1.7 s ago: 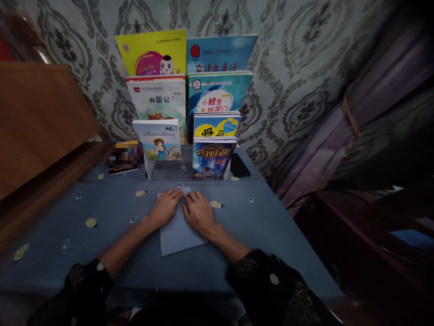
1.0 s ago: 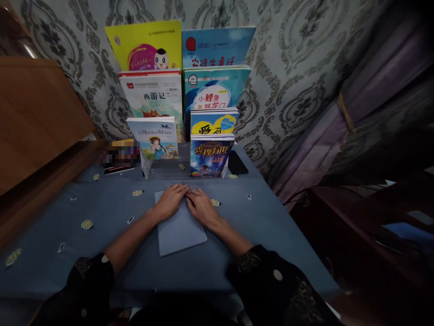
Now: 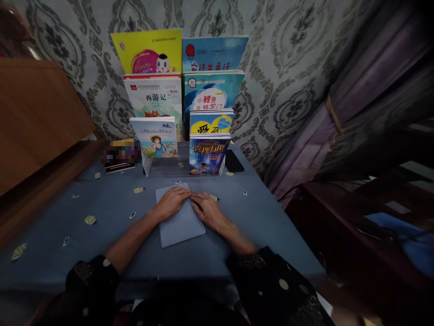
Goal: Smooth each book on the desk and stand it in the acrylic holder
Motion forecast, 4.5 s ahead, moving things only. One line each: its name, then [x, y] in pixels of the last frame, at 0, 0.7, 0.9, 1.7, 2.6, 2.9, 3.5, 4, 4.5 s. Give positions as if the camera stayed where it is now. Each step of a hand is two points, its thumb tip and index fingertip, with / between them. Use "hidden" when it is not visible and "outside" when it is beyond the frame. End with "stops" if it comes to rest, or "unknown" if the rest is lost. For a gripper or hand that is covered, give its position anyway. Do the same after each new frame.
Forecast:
blue-gray notebook: [179, 213] [179, 213] [179, 213] [179, 213] [175, 204] [175, 202] [176, 203] [171, 200] [171, 200]
left hand: [182, 198]/[193, 195] [184, 203]/[195, 200] [184, 203]/[195, 201] [188, 214]/[199, 214] [192, 221]/[203, 223] [182, 205]/[192, 203] [159, 191]/[155, 196] [194, 209]/[199, 204] [192, 193]/[198, 188]
right hand: [193, 203]/[186, 199] [194, 214]/[188, 203] [194, 217]/[189, 206] [196, 235]/[192, 215] [196, 218]/[196, 209] [199, 218]/[199, 218] [201, 203]/[195, 196] [200, 194]/[194, 184] [201, 194]/[195, 183]

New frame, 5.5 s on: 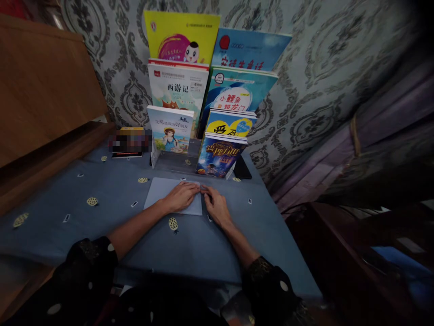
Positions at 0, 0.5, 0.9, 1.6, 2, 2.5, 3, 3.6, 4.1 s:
left hand: [195, 195]/[203, 191] [194, 197]/[202, 195] [193, 200]/[202, 200] [195, 210]/[203, 212] [193, 219]/[204, 218] [167, 192]/[168, 184] [177, 205]/[176, 205] [189, 188]/[193, 181] [189, 188]/[194, 184]
right hand: [205, 195]/[199, 185] [206, 194]/[200, 187] [206, 194]/[200, 189] [205, 195]/[199, 189] [204, 195]/[198, 190] [202, 198]/[198, 200] [200, 199]/[193, 192] [197, 201]/[189, 194] [194, 201]/[187, 192]

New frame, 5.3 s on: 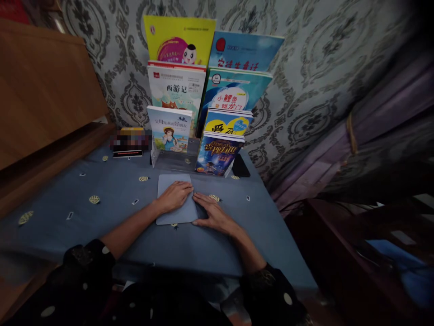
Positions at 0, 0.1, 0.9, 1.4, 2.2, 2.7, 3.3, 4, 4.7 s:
blue-gray notebook: [176, 197] [176, 197] [176, 197] [175, 198] [171, 213] [165, 225] [165, 217] [170, 207] [169, 206]
left hand: [187, 193]/[195, 191] [188, 195]/[196, 192] [188, 225]/[201, 221] [176, 209]/[184, 202] [166, 222]/[172, 207] [158, 265]/[170, 233] [141, 220]/[154, 217] [156, 190]/[161, 185] [160, 190]/[167, 184]
right hand: [192, 225]/[190, 196] [192, 225]/[191, 196] [191, 226]/[190, 196] [191, 227]/[189, 199] [179, 270]/[175, 236] [179, 266]/[167, 241] [190, 221]/[180, 213] [188, 218]/[186, 204] [180, 201]/[178, 191]

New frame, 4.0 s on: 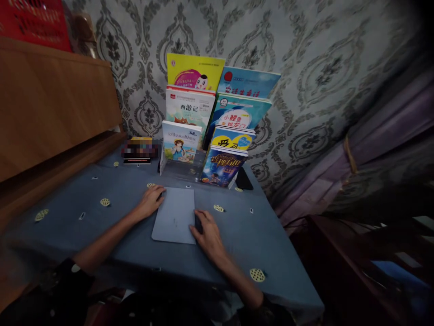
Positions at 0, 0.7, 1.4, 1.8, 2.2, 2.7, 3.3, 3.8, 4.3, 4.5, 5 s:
blue-gray notebook: [177, 214] [176, 212] [176, 212] [176, 212] [176, 212] [176, 212] [176, 212] [176, 212] [175, 213] [177, 214] [185, 221]
left hand: [162, 197]/[167, 192] [167, 197]/[173, 192] [185, 198]/[196, 195] [185, 200]/[196, 196] [183, 209]/[197, 205] [185, 223]/[198, 220] [181, 256]/[200, 245] [183, 256]/[195, 246] [190, 253]/[198, 245] [182, 247]/[185, 248] [158, 218]/[167, 216]
right hand: [193, 227]/[191, 212] [186, 209]/[184, 199] [188, 211]/[184, 202] [188, 215]/[187, 205] [190, 224]/[186, 212] [195, 241]/[187, 230] [202, 247]/[190, 240] [188, 231]/[179, 226] [161, 201]/[156, 195] [175, 195]/[173, 190] [206, 223]/[209, 223]

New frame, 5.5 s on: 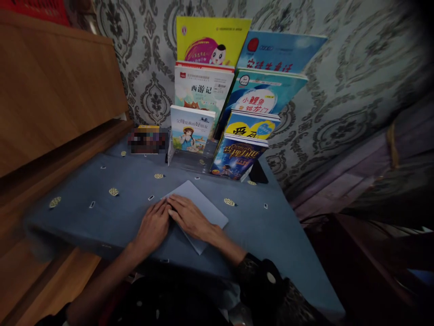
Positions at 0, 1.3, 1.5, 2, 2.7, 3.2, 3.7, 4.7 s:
left hand: [165, 214]/[173, 206] [170, 208]/[174, 201] [171, 207]/[174, 201] [175, 205]/[180, 198] [187, 193]/[194, 186] [188, 196]/[199, 191] [188, 199]/[202, 195] [194, 203]/[208, 201]
right hand: [169, 211]/[165, 200] [175, 199]/[171, 190] [178, 197]/[175, 187] [184, 195]/[183, 185] [195, 207]/[192, 194] [198, 209]/[195, 196] [198, 210]/[196, 195] [205, 218]/[202, 203]

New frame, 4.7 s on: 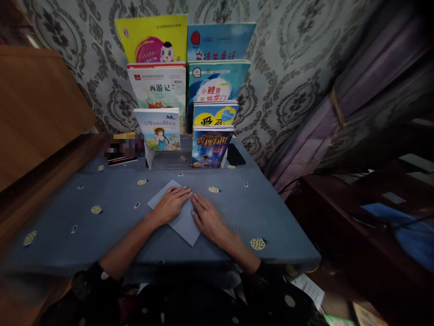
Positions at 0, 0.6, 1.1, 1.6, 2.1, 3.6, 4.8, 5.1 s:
blue-gray notebook: [180, 211] [180, 211] [180, 211] [180, 211] [180, 211] [178, 213] [171, 179] [155, 127]
left hand: [181, 200]/[194, 195] [185, 202]/[198, 197] [192, 208]/[204, 202] [202, 215]/[209, 207] [206, 219]/[215, 211] [155, 205]/[154, 193] [154, 181]/[159, 178] [142, 131]/[142, 121]
right hand: [194, 212]/[188, 198] [200, 217]/[194, 202] [204, 220]/[199, 205] [209, 221]/[204, 208] [215, 219]/[207, 212] [197, 213]/[191, 208] [189, 185]/[184, 180] [178, 136]/[174, 135]

